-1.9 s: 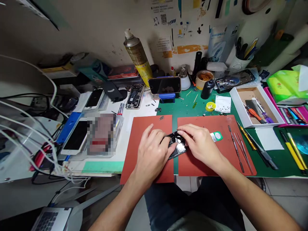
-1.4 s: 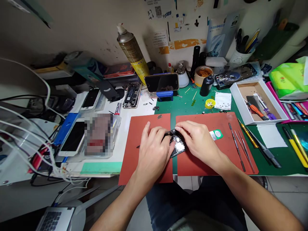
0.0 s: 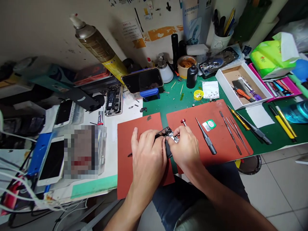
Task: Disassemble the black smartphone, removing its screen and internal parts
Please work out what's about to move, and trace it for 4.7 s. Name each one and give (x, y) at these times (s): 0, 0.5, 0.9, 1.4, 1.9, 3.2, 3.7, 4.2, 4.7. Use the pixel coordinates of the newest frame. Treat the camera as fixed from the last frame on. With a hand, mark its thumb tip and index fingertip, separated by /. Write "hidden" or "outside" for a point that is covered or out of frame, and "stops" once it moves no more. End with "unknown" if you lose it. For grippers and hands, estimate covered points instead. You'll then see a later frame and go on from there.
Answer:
black smartphone screen: (164, 142) (164, 142) (164, 143) (164, 143) (164, 145) (161, 150) (163, 151) (160, 151) (158, 152)
small metal phone component: (175, 138) (175, 138) (174, 137) (174, 137) hidden (179, 141) (186, 138) (184, 144) (170, 151)
left hand: (164, 140)/(166, 140) (163, 140)/(167, 140) (166, 142)/(167, 141) (163, 142)/(167, 141) (161, 143)/(165, 140) (152, 169)/(161, 154) (158, 164)/(157, 147) (156, 164)/(154, 149) (167, 154)/(171, 160)
right hand: (171, 137)/(173, 137) (171, 138)/(173, 137) (171, 138)/(172, 136) (174, 139)/(173, 136) (172, 138)/(165, 134) (177, 141)/(181, 146) (182, 140)/(186, 144) (183, 145)/(185, 142) (175, 151)/(173, 152)

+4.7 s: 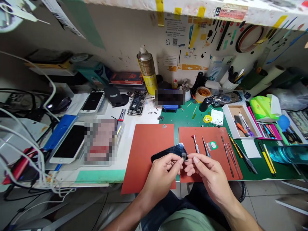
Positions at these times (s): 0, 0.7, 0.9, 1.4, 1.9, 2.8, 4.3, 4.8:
small metal phone component: (185, 158) (191, 177) (191, 180) (191, 181) (184, 170) (189, 169) (191, 166) (192, 165)
silver precision screwdriver with red cap: (196, 146) (196, 146) (196, 146) (196, 146) (196, 146) (219, 172) (213, 171) (214, 171)
left hand: (183, 160)/(184, 166) (186, 171)/(191, 167) (195, 175)/(195, 176) (198, 175)/(191, 178) (191, 163)/(187, 171) (194, 162)/(190, 170) (193, 155)/(192, 166) (194, 155)/(193, 165)
right hand: (193, 158)/(187, 160) (195, 174)/(190, 182) (195, 178)/(190, 190) (195, 178)/(192, 194) (212, 148)/(209, 149) (220, 172)/(229, 160) (216, 177)/(218, 177) (216, 176)/(220, 176)

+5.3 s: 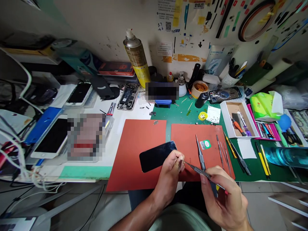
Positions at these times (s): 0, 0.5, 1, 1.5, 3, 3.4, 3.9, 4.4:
small metal phone component: (181, 164) (181, 160) (183, 153) (185, 152) (184, 144) (183, 139) (183, 141) (189, 148)
silver precision screwdriver with red cap: (204, 174) (205, 169) (204, 163) (207, 161) (203, 155) (202, 142) (195, 143) (203, 150)
left hand: (183, 154)/(182, 163) (184, 151)/(182, 160) (186, 148)/(182, 155) (187, 149)/(182, 155) (190, 140)/(185, 143) (190, 134)/(183, 137) (183, 135)/(183, 139) (176, 113)/(178, 116)
right hand: (205, 178)/(208, 179) (204, 174)/(208, 171) (205, 167)/(210, 162) (207, 164)/(213, 157) (201, 161)/(206, 154) (213, 145)/(212, 138) (182, 139)/(182, 143) (190, 145)/(191, 155)

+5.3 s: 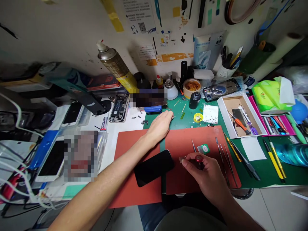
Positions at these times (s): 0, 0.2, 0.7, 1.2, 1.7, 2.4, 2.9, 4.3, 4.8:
small metal phone component: (182, 159) (182, 160) (172, 131) (166, 118) (146, 134) (154, 117) (154, 121) stops
silver precision screwdriver with red cap: (198, 160) (198, 161) (185, 129) (172, 111) (150, 129) (159, 111) (161, 117) (216, 156) (216, 156)
left hand: (172, 118)/(172, 122) (170, 116)/(170, 121) (142, 144)/(145, 150) (134, 180)/(137, 187) (122, 164)/(127, 168) (121, 163)/(125, 165) (123, 161)/(127, 163) (182, 121)/(181, 125) (179, 117)/(177, 121)
right hand: (182, 159)/(183, 165) (182, 160)/(182, 166) (174, 131)/(179, 139) (161, 117)/(167, 116) (149, 134)/(148, 134) (153, 118)/(158, 120) (160, 120)/(162, 124) (213, 162)/(216, 158) (212, 162)/(214, 157)

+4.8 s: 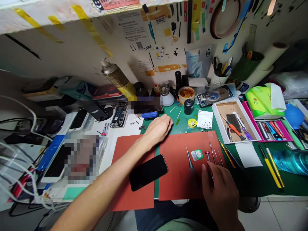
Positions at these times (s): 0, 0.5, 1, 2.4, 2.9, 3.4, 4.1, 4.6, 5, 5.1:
gray-handled pointed tool: (191, 163) (191, 163) (191, 166) (190, 164) (230, 178) (234, 171) stops
left hand: (174, 123)/(172, 127) (184, 136)/(181, 140) (182, 139)/(180, 143) (142, 184)/(138, 166) (141, 184)/(137, 166) unknown
right hand: (204, 168)/(206, 163) (204, 168)/(206, 163) (191, 173)/(196, 169) (185, 172)/(192, 169) (223, 181)/(224, 176) (239, 181)/(237, 175) (165, 174)/(152, 155) (188, 178)/(186, 175) (181, 194)/(178, 189) (173, 187)/(173, 182)

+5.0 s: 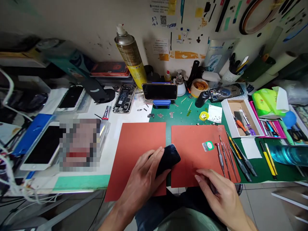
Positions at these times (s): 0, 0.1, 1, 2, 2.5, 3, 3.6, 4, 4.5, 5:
black smartphone screen: (164, 162) (163, 162) (162, 162) (164, 159) (163, 158) (171, 161) (165, 159) (160, 160) stops
silver metal tweezers: (231, 162) (231, 162) (231, 162) (231, 162) (231, 162) (231, 162) (240, 177) (212, 162) (199, 170) (199, 161)
left hand: (165, 167)/(166, 150) (165, 167)/(169, 150) (166, 166)/(170, 155) (171, 164)/(175, 151) (161, 162)/(171, 160) (170, 162)/(176, 145) (170, 166)/(174, 154) (166, 167)/(174, 159) (163, 170)/(173, 158) (164, 170)/(173, 157)
right hand: (200, 179)/(196, 175) (192, 173)/(189, 169) (179, 154)/(179, 162) (179, 152)/(179, 159) (238, 169)/(228, 172) (253, 167)/(244, 169) (238, 170)/(228, 170) (213, 160)/(204, 160) (188, 166)/(189, 165) (185, 156)/(189, 154)

